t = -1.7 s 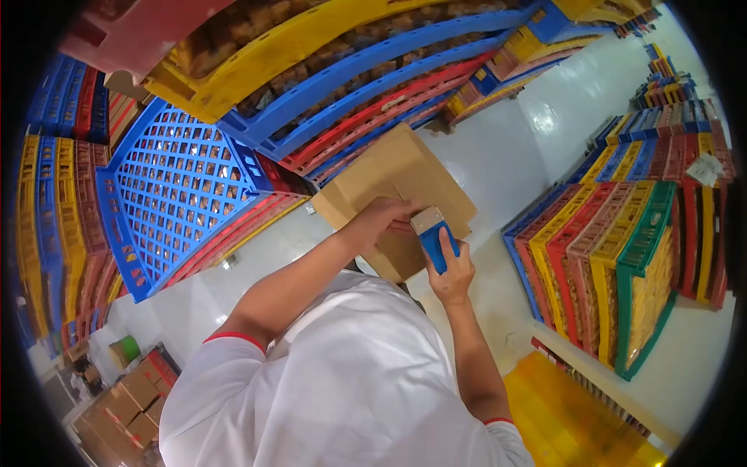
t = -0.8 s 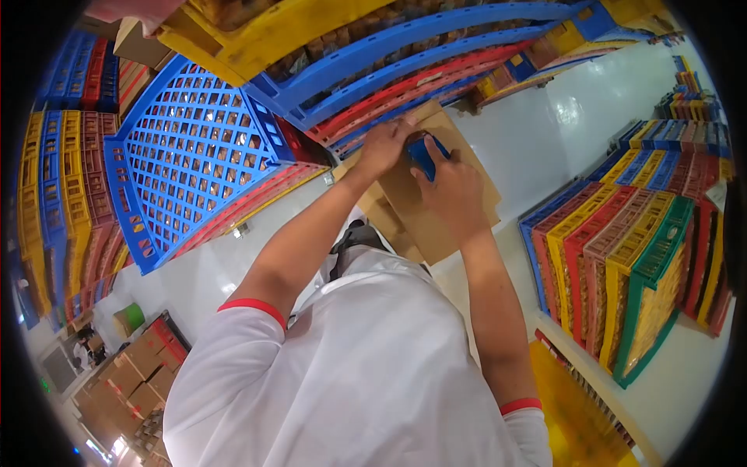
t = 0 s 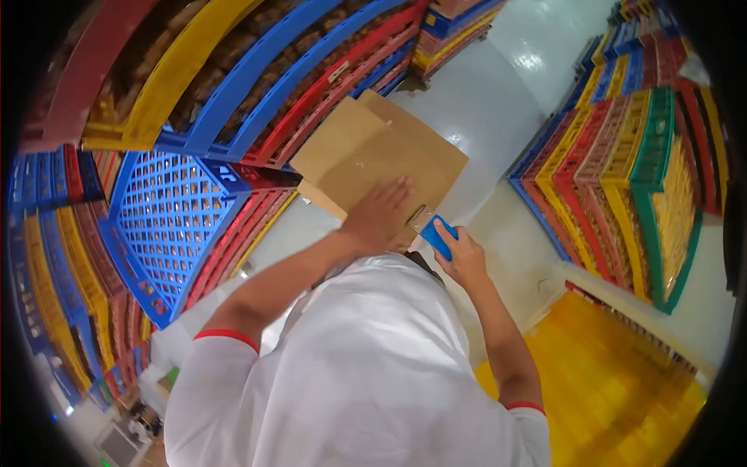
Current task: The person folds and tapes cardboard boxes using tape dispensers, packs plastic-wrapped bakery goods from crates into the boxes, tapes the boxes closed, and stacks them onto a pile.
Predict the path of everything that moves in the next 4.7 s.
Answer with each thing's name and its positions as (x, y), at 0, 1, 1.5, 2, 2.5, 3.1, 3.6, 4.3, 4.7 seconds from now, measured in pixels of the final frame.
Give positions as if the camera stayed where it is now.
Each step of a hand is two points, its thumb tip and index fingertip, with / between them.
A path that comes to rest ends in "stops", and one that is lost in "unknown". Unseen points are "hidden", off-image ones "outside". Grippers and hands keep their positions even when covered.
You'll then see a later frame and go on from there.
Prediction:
blue tape dispenser: (434, 233) (467, 201) (474, 131) (451, 118) (448, 184) (432, 170) (400, 131) (425, 173) (438, 216)
brown cardboard box: (364, 173) (384, 176) (377, 188) (381, 194) (358, 176) (353, 173) (348, 176) (360, 176) (376, 182)
left hand: (402, 227)/(409, 186) (410, 172)/(405, 131) (403, 167)/(376, 142) (411, 160)/(381, 144) (363, 127)/(342, 136) (410, 124)/(406, 124) (382, 103)/(379, 99) (393, 96)/(395, 108) (410, 123)/(405, 99)
right hand: (440, 250)/(439, 220) (477, 202)/(472, 202) (482, 128)/(486, 131) (450, 125)/(474, 113) (436, 194)/(470, 181) (429, 197)/(449, 157) (402, 154)/(409, 114) (426, 193)/(432, 156) (440, 235)/(447, 208)

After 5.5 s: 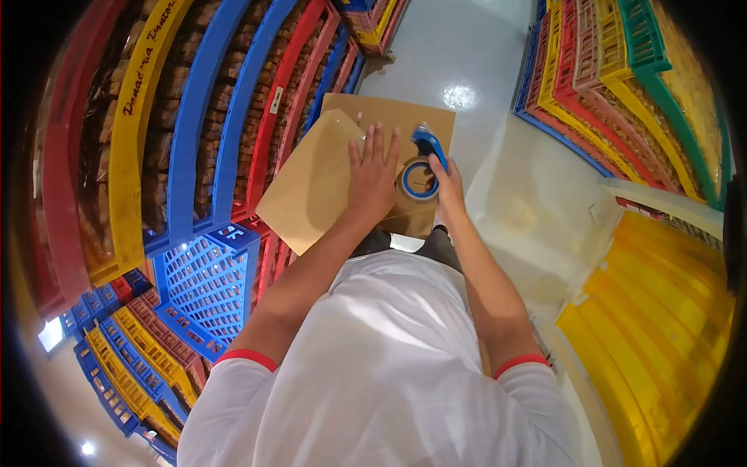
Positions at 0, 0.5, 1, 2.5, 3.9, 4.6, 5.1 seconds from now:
blue tape dispenser: (424, 165) (385, 91) (284, 86) (400, 162) (392, 166) (319, 127) (320, 128)
brown cardboard box: (327, 184) (318, 183) (320, 204) (333, 188) (283, 195) (321, 189) (317, 191)
left hand: (388, 177)/(394, 131) (319, 122)/(304, 103) (313, 143)/(316, 142) (278, 207)/(298, 231) (322, 155)/(341, 137) (307, 108)/(304, 101) (304, 95)/(324, 101)
right hand: (429, 158)/(428, 159) (375, 90)/(398, 85) (293, 103)/(300, 72) (414, 154)/(400, 161) (392, 185)/(412, 146) (329, 141)/(319, 107) (334, 145)/(318, 106)

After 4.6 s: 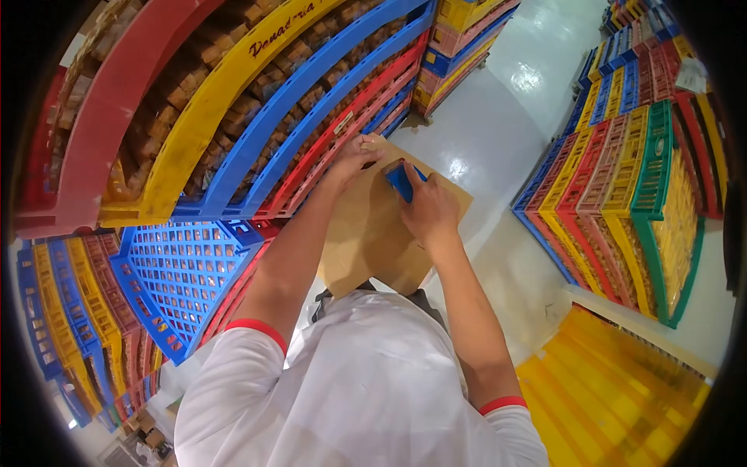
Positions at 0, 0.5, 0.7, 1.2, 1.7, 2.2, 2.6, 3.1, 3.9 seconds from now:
blue tape dispenser: (403, 180) (405, 182) (418, 199) (452, 245) (470, 244) (434, 175) (427, 217) (414, 145) (457, 228)
brown cardboard box: (362, 228) (363, 229) (365, 231) (381, 228) (380, 221) (378, 224) (366, 234) (360, 228) (373, 230)
left hand: (384, 152)/(378, 142) (391, 140)/(400, 153) (393, 143)/(396, 154) (422, 190)/(421, 152) (434, 231)/(447, 191) (432, 231)/(447, 191) (379, 175)/(378, 172) (385, 180)/(391, 168) (398, 165)/(387, 172)
right hand: (405, 196)/(410, 163) (409, 201)/(413, 163) (419, 213)/(424, 179) (452, 262)/(457, 233) (480, 245)/(474, 243) (438, 170)/(435, 177) (430, 232)/(452, 205) (411, 150)/(429, 139) (458, 217)/(458, 223)

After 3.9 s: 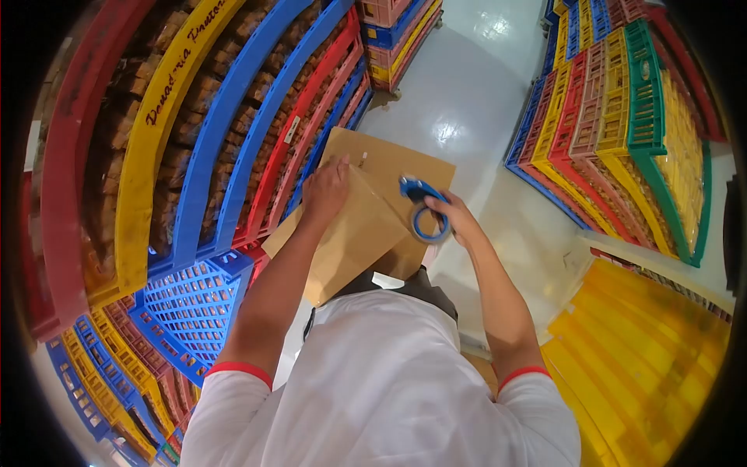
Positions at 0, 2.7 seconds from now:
brown cardboard box: (341, 233) (317, 246)
left hand: (345, 162)/(340, 170) (261, 221)/(283, 211)
right hand: (425, 199)/(429, 204) (364, 116)/(372, 109)

